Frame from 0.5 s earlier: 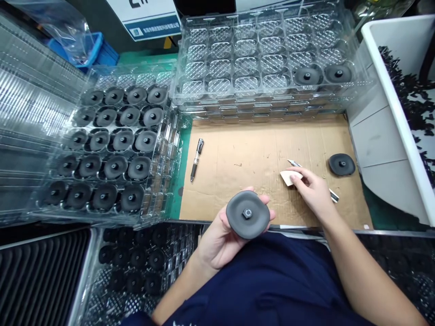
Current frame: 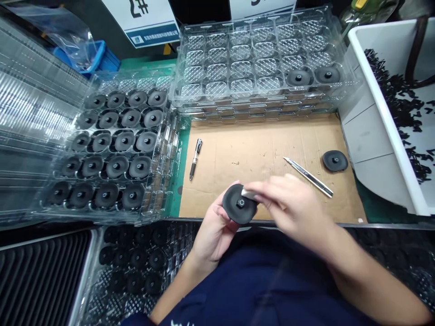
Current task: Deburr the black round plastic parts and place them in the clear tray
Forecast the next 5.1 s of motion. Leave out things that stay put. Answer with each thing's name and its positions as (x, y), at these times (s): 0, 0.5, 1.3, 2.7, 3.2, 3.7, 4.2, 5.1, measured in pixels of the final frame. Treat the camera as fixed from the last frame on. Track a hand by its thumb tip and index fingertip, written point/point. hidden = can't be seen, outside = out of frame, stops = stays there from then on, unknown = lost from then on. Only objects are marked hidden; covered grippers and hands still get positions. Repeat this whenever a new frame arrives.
black round plastic part: (240, 204) (239, 201) (236, 201) (237, 209) (234, 208) (237, 216) (232, 197) (230, 201)
small white eraser block: (248, 193) (230, 200) (268, 195) (242, 175) (259, 188) (249, 182) (233, 172) (243, 169)
left hand: (233, 205)/(238, 184) (238, 212)/(236, 185) (227, 206)/(234, 180) (228, 208)/(243, 193) (223, 206)/(240, 188) (236, 201)/(241, 189) (218, 201)/(232, 183) unknown
right hand: (262, 205)/(243, 199) (264, 206)/(241, 200) (270, 196)/(263, 189) (251, 184)/(237, 179) (263, 191)/(255, 186) (239, 199)/(221, 199) (246, 178)/(231, 175) (233, 205)/(215, 193)

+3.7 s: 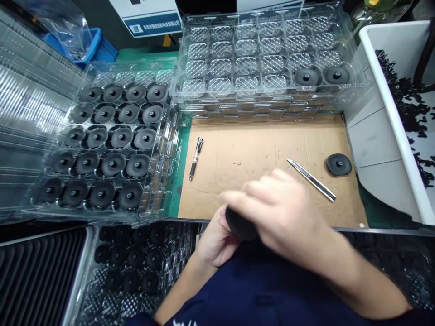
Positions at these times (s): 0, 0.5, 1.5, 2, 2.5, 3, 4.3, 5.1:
black round plastic part: (241, 223) (236, 202) (235, 208) (234, 212) (243, 215) hidden (241, 197) (248, 203)
small white eraser block: (253, 186) (239, 177) (248, 173) (254, 172) (289, 181) hidden (277, 195) hidden
left hand: (241, 207)/(245, 193) (223, 207)/(236, 187) unknown
right hand: (245, 207)/(226, 206) (252, 184)/(236, 179) (240, 214)/(222, 201) (263, 176)/(248, 172) (286, 190)/(277, 177) (249, 199)/(230, 198) (287, 201)/(274, 191) (260, 189)/(254, 176)

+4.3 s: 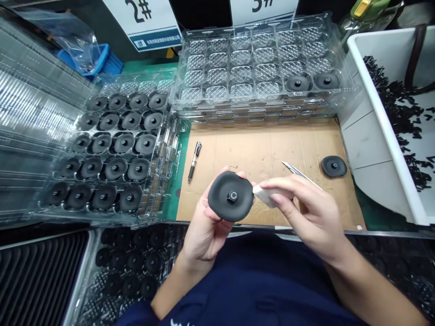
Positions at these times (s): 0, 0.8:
black round plastic part: (231, 197) (239, 203)
left hand: (228, 201)/(228, 173) (219, 196)/(241, 176)
right hand: (276, 201)/(263, 191) (256, 191)/(250, 178)

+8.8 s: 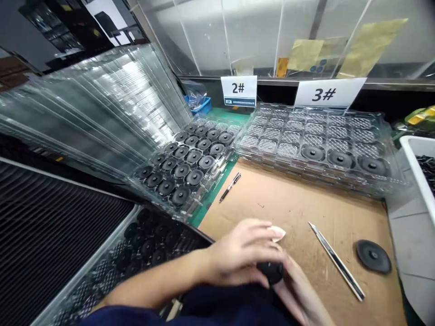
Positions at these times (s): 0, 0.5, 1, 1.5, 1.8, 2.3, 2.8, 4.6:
black round plastic part: (271, 270) (262, 232) (243, 212) (242, 214) (242, 213) (245, 212) (250, 215) hidden
small white eraser block: (276, 234) (276, 234) (261, 237) (249, 218) (246, 222) (251, 215) (252, 224) hidden
left hand: (271, 291)/(281, 265) (264, 255)/(264, 219) (238, 213)/(238, 205) (241, 216)/(238, 206) (241, 215)/(238, 206) (243, 214)/(239, 205) (251, 216)/(253, 205) unknown
right hand: (283, 252)/(266, 247) (283, 236)/(271, 235) (262, 235)/(256, 231) (252, 218)/(247, 214) (252, 218)/(246, 215) (253, 218)/(248, 214) (255, 213)/(247, 210) (266, 216)/(254, 208)

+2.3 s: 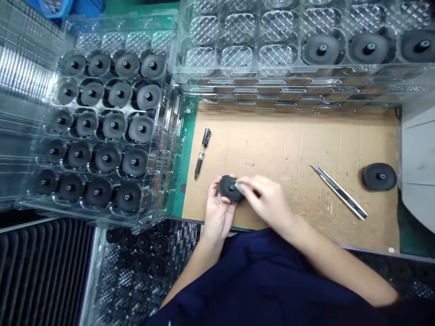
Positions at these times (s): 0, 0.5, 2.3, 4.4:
black round plastic part: (231, 188) (239, 195) hidden hidden
small white eraser block: (240, 187) (246, 212) hidden hidden
left hand: (228, 195)/(220, 180) (242, 200)/(238, 177) unknown
right hand: (244, 193)/(235, 189) (247, 201)/(233, 199) (278, 236)/(248, 221) (287, 222)/(262, 213)

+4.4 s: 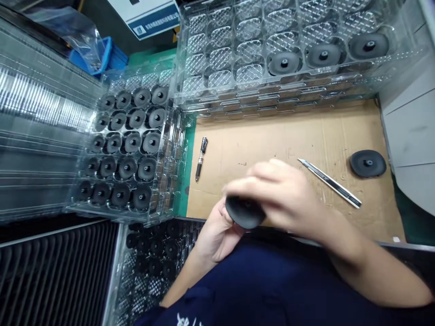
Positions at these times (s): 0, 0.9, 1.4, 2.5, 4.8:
black round plastic part: hidden (240, 214) hidden (231, 200) hidden
small white eraser block: hidden (231, 197) (239, 179) (224, 199) hidden
right hand: (248, 196)/(231, 193) (246, 202)/(229, 199) (252, 187)/(233, 182) (252, 206)/(231, 195) (235, 201)/(217, 194)

